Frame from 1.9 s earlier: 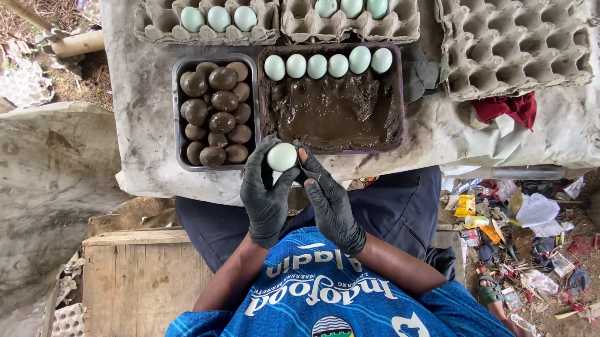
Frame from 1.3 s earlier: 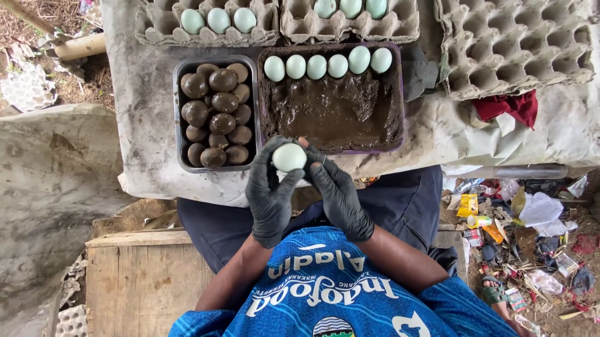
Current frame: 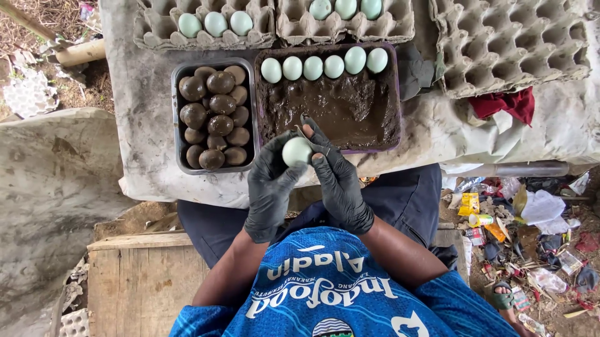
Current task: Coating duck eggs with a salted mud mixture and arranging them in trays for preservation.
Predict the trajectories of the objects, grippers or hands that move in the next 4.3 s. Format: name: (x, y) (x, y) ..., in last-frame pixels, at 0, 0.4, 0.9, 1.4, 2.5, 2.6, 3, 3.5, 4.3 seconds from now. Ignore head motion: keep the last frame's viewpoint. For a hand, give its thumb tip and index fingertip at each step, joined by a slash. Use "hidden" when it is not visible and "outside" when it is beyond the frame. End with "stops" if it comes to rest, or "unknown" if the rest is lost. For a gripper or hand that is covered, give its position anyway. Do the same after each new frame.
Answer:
pale blue duck egg: (296, 153) (304, 102) (302, 117) (299, 121) (295, 117) (297, 119) (300, 125) (297, 121) (301, 129)
small dark scouring pad: (305, 136) (304, 83) (314, 106) (301, 106) (295, 112) (298, 113) (300, 103) (298, 111) (300, 109)
left hand: (313, 161)/(292, 135) (320, 104)/(306, 81) (318, 129)/(297, 97) (312, 129)/(291, 104) (309, 123)/(288, 98) (311, 131)/(292, 107) (321, 137)/(299, 105) (313, 130)/(292, 103) (319, 136)/(294, 110)
right hand: (312, 152)/(305, 125) (304, 89)/(305, 70) (320, 121)/(314, 100) (311, 125)/(305, 97) (303, 132)/(297, 105) (309, 128)/(301, 101) (310, 118)/(304, 98) (308, 132)/(301, 105) (317, 124)/(306, 104)

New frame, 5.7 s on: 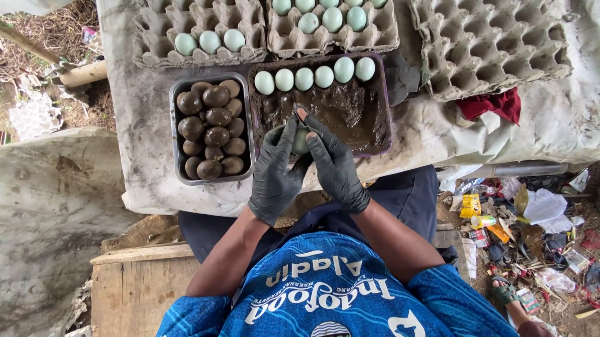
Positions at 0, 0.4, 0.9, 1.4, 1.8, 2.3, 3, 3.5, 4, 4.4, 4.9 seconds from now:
pale blue duck egg: (300, 139) (290, 132) (285, 140) (253, 103) (262, 91) (267, 99) (273, 102) stops
small dark scouring pad: (299, 116) (300, 116) (289, 133) (331, 145) (358, 171) (357, 179) (357, 180) (359, 183) (364, 183) (365, 182) (373, 186)
left hand: (315, 154)/(294, 118) (304, 140)/(278, 109) (300, 153)/(283, 126) (265, 111)/(242, 87) (269, 103)/(259, 78) (266, 108)/(270, 87) (269, 103)/(270, 94) (273, 88)/(270, 80) (255, 54)/(245, 44) (278, 46)/(271, 28) (305, 40)/(317, 10)
right hand: (308, 131)/(300, 107) (306, 133)/(298, 109) (297, 152)/(288, 125) (348, 149)/(335, 133) (370, 177)/(360, 162) (363, 183)/(357, 168) (358, 185)/(356, 171) (362, 186)/(358, 173) (370, 193)/(367, 176) (371, 191)/(366, 175) (378, 194)/(376, 181)

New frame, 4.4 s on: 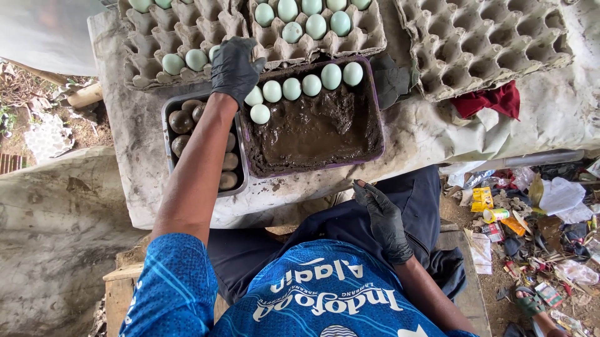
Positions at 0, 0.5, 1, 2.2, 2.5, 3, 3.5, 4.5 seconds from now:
small dark scouring pad: (358, 189) (367, 192) (367, 193) (368, 195) (368, 195) (373, 199) (366, 198) (372, 200)
pale blue duck egg: (316, 26) (316, 26) (316, 26) (316, 26) (316, 26) (317, 29) (298, 9) (316, 30)
left hand: (263, 58)/(255, 41) (292, 48)/(301, 16) (282, 19)/outside (289, 39)/(287, 16) (293, 42)/(294, 20) (319, 40)/(312, 21) (288, 2)/(295, 2) (310, 39)/(314, 8)
right hand: (365, 198)/(359, 182) (373, 201)/(370, 187) (371, 203)/(369, 187) (375, 204)/(372, 190) (374, 203)/(372, 190) (379, 206)/(375, 192) (372, 205)/(369, 191) (378, 206)/(375, 193)

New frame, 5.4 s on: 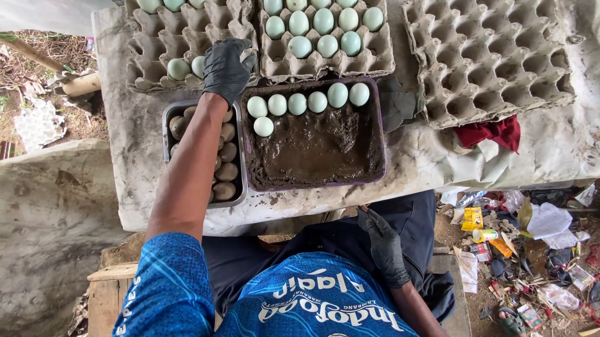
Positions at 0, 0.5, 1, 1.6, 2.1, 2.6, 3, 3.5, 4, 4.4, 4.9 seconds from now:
pale blue duck egg: (227, 65) (227, 65) (227, 65) (227, 65) (227, 65) (228, 66) (239, 80) (226, 64) stops
left hand: (253, 56)/(248, 41) (271, 42)/(269, 7) (278, 40)/(280, 12) (218, 80)/(210, 43) (215, 72)/(231, 50) (212, 61)/(231, 52) (237, 79)/(235, 62) (228, 69)/(227, 44) (250, 51)/(238, 48) (317, 19)/(302, 11) (303, 36)/(304, 15)

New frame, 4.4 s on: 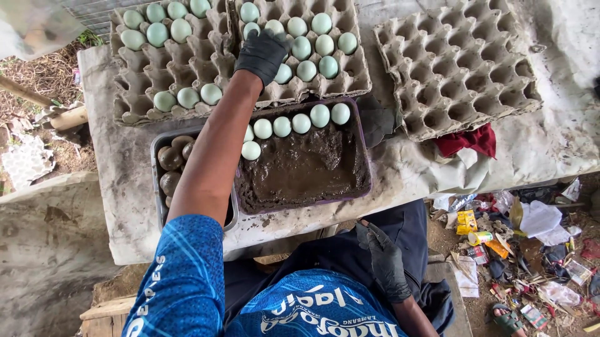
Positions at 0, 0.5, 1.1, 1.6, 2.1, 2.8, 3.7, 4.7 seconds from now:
small dark scouring pad: (362, 232) (362, 232) (365, 233) (353, 234) (347, 238) (356, 235) stops
pale blue duck egg: (279, 53) (279, 54) (272, 34) (258, 91) (243, 72) (277, 55) hidden hidden
left hand: (295, 45)/(280, 38) (284, 61)/(283, 42) (265, 29)/(268, 19) (248, 72)/(262, 78) (257, 73)/(242, 56) (273, 60)/(283, 39) (301, 43)/(296, 22) (295, 59)/(299, 41)
right hand: (369, 235)/(366, 223) (368, 234)/(366, 222) (372, 235)/(368, 223) (361, 237)/(359, 224) (355, 244)/(352, 231) (363, 237)/(360, 225) stops

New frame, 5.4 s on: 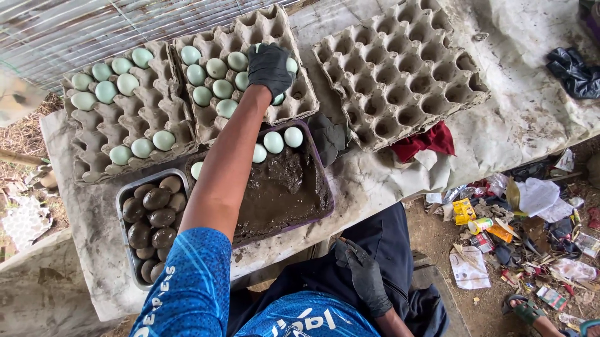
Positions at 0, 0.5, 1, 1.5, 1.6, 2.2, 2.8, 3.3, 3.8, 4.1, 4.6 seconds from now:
pale green duck egg: (290, 66) (274, 40) (295, 63) (288, 63) stops
whitish green duck egg: (267, 73) (267, 73) (267, 73) (267, 73) (267, 73) (267, 73) (263, 70) (249, 52) (241, 72) (236, 96) (179, 204)
left hand: (297, 74)/(291, 57) (264, 32)/(270, 26) (299, 76)/(297, 46) (294, 67)/(287, 48) (291, 67)/(286, 53) (262, 78)/(274, 62) (270, 75)/(263, 50) (233, 44)/(253, 41) (229, 44)/(252, 52) (235, 71)/(251, 76) (222, 200)/(221, 169)

